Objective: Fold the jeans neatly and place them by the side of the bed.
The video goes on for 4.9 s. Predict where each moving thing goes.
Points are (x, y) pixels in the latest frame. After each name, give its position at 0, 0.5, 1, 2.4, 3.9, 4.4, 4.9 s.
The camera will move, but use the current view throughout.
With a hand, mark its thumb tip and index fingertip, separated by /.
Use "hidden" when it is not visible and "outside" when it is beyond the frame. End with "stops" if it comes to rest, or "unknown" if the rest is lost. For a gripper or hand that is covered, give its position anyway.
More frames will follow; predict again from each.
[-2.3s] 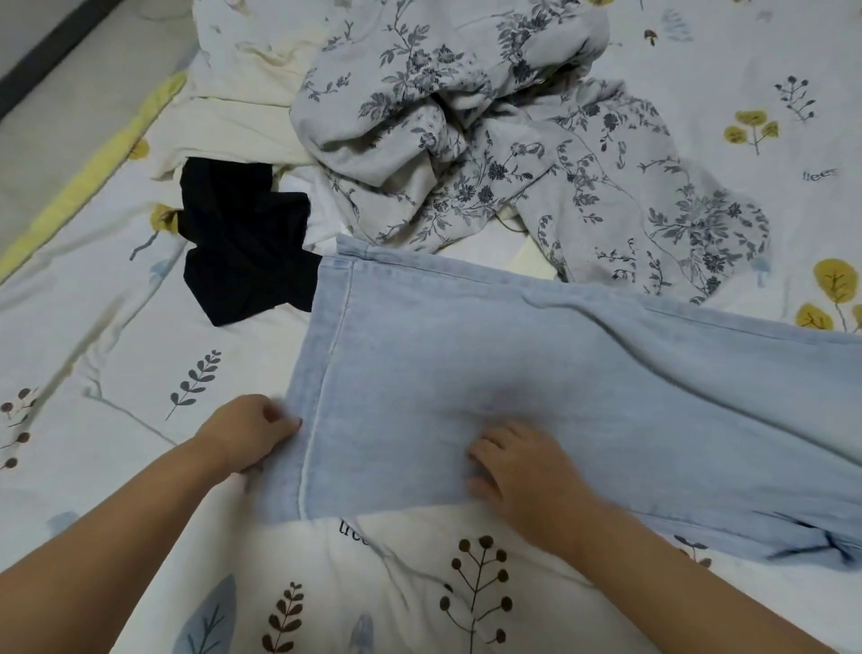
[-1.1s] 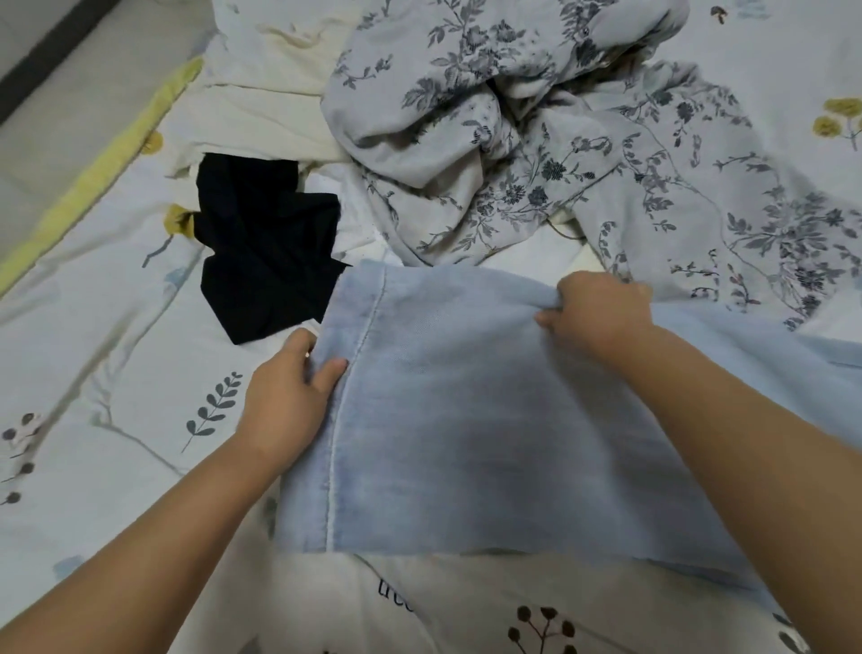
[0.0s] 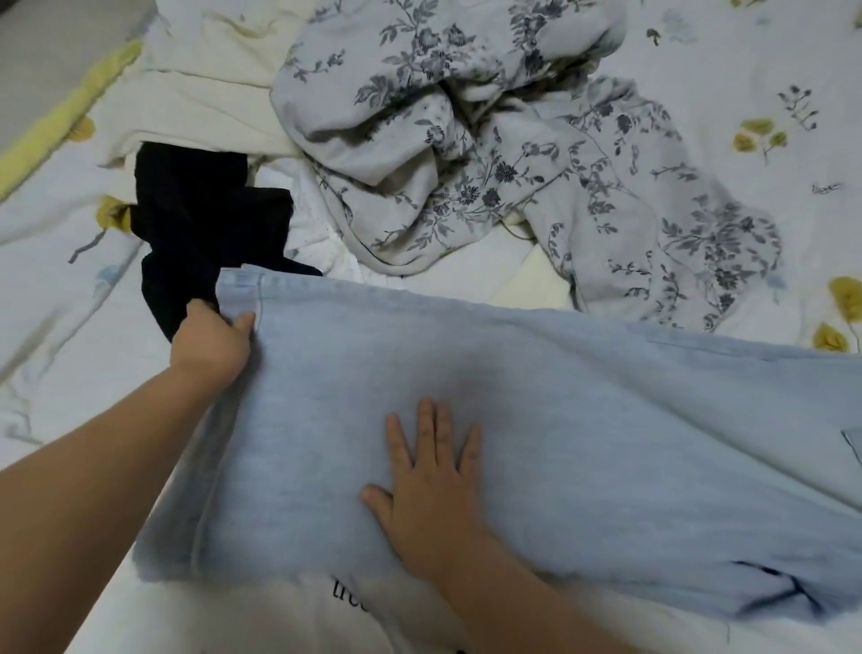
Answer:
light blue jeans: (539, 452) (549, 451) (795, 489) (791, 466) (730, 463) (692, 453) (726, 459)
left hand: (246, 311)/(213, 312) (238, 416)/(202, 392) (499, 407)/(501, 347) (535, 421)/(491, 403) (485, 341)/(479, 356) (496, 409)/(465, 382) (536, 351)/(490, 299)
right hand: (369, 486)/(402, 448) (438, 447)/(464, 396) (580, 410)/(565, 399) (780, 435)/(786, 388) (553, 580)/(532, 569) (594, 476)/(603, 445) (716, 388)/(726, 397)

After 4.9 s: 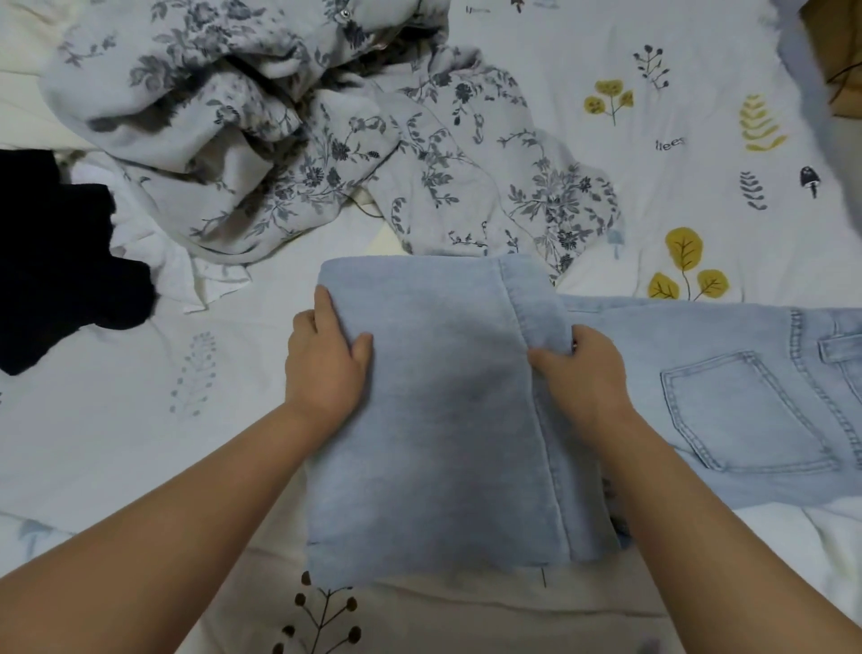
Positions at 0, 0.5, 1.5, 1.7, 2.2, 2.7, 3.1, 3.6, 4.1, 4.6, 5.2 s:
light blue jeans: (539, 411) (543, 406) (587, 424) (588, 424) (552, 424) (603, 428) (550, 433) (488, 436) (463, 428) (467, 431) (481, 426)
left hand: (364, 327)/(316, 279) (357, 333)/(332, 303) (341, 524)/(336, 576) (347, 525)/(330, 566) (561, 488)/(513, 457) (620, 499)/(541, 411) (459, 213)/(526, 253) (390, 393)/(393, 367) (348, 349)/(305, 330) (565, 287)/(538, 288) (496, 387)/(459, 343)
right hand: (533, 345)/(543, 353) (477, 415)/(504, 380) (544, 451)/(573, 392) (555, 464)/(578, 408) (843, 460)/outside outside (545, 407)/(580, 357) (494, 501)/(503, 436) (589, 454)/(631, 406) (604, 450)/(621, 434) (538, 454)/(559, 404)

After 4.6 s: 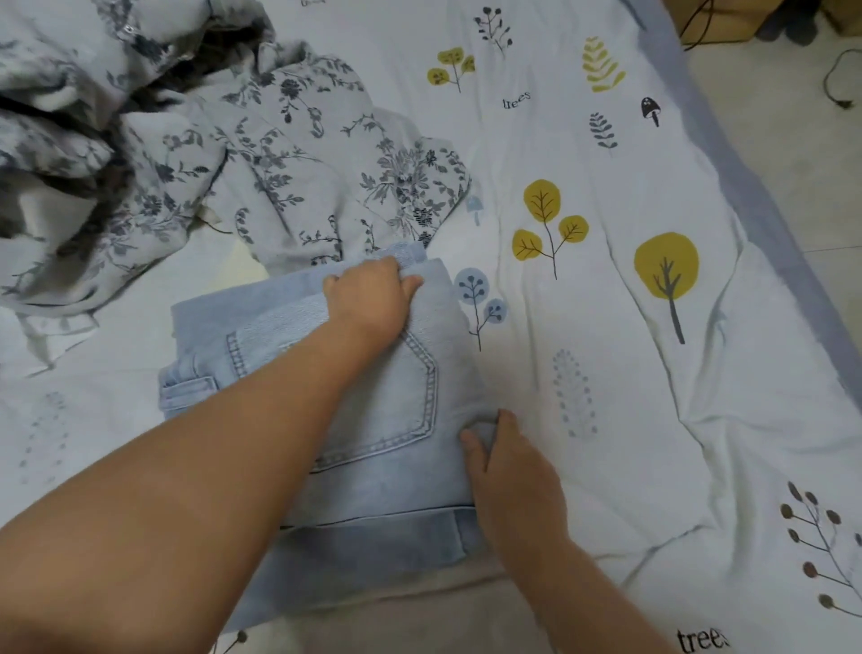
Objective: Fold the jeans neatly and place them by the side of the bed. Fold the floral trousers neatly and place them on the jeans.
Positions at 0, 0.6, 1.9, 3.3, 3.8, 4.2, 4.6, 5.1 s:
light blue jeans: (337, 432) (346, 430) (298, 436) outside outside outside outside outside
grey floral trousers: (195, 148) (195, 148) (195, 148) (195, 148) (195, 148) (195, 148) (195, 148) (230, 151)
left hand: (415, 264)/(396, 270) (352, 381)/(324, 344) (14, 466)/outside outside outside outside outside outside
right hand: (468, 418)/(494, 398) (403, 439)/(429, 383) (307, 382)/(328, 313) outside outside outside outside outside

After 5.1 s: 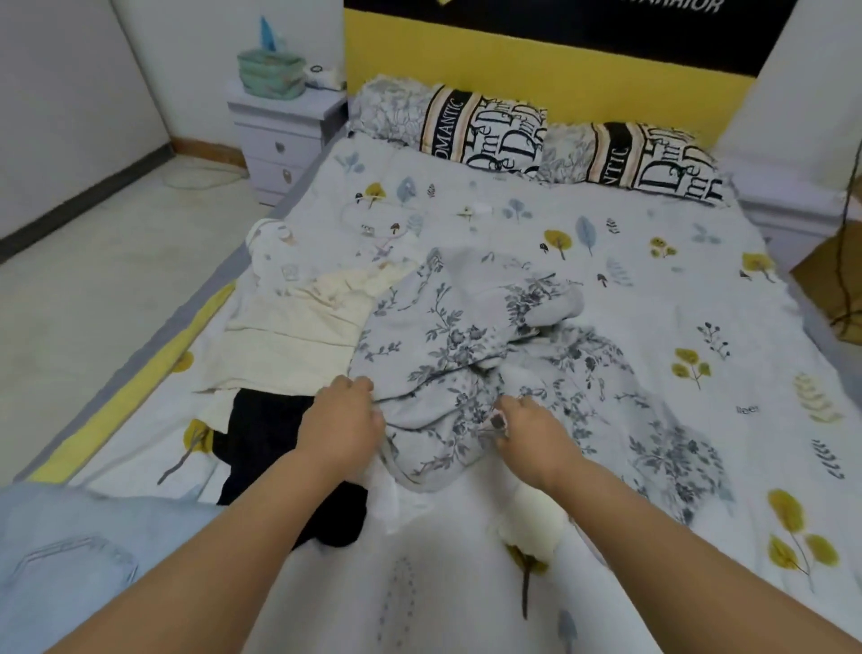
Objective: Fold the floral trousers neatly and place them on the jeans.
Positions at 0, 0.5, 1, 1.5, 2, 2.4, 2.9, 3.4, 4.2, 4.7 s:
grey floral trousers: (505, 371) (514, 382) (523, 399) (555, 460) (528, 463) (485, 476) (498, 437) (521, 446) (446, 462) (403, 486)
left hand: (376, 401)/(367, 381) (421, 381)/(419, 339) (453, 512)/(475, 468) (574, 316)/(505, 366) (652, 412)/(646, 322) unknown
right hand: (497, 431)/(495, 401) (490, 359)/(507, 332) (502, 380)/(491, 359) (575, 475)/(522, 412) outside unknown

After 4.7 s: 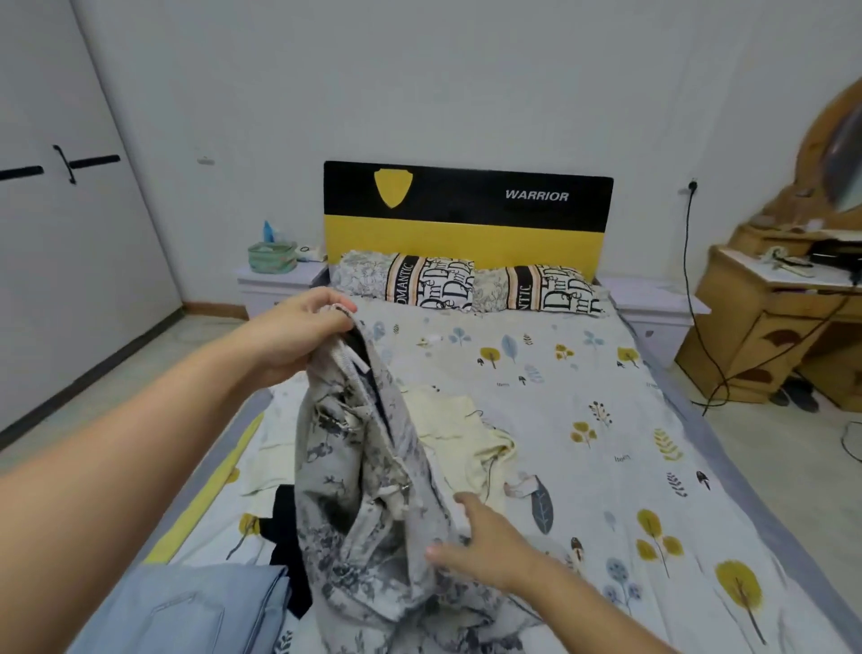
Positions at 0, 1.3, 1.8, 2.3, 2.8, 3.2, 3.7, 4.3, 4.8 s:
grey floral trousers: (391, 526) (434, 572) (651, 582) (780, 627) (803, 599) (733, 644) (729, 628) (718, 616) (688, 608)
left hand: (351, 321)/(359, 315) (380, 443)/(396, 411) (533, 355)/(538, 363) (677, 440)/(672, 456) (762, 454)/(753, 460) (667, 546)/(642, 531) (672, 523)/(662, 504) (754, 610)/(733, 601) (729, 592)/(698, 549)
right hand: (418, 544)/(449, 493) (552, 564)/(556, 500) outside outside outside outside outside (784, 573)/(786, 581) (723, 561)/(728, 554)

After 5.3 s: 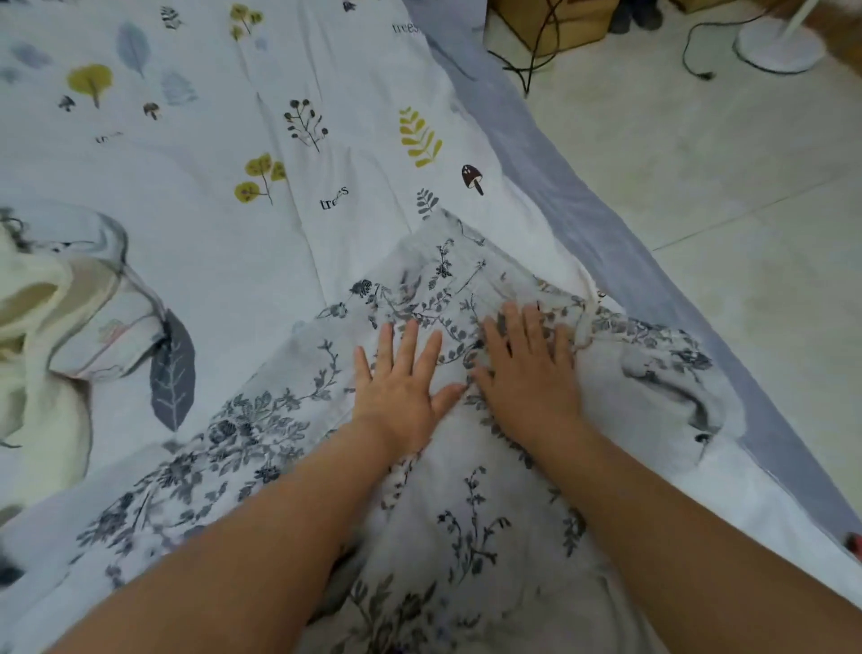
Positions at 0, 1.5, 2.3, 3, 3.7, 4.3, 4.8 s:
grey floral trousers: (418, 465) outside outside (195, 529) outside outside outside
left hand: (456, 381)/(435, 329) outside outside outside outside outside outside
right hand: (474, 353)/(490, 298) outside (36, 342)/(51, 365) outside outside outside outside

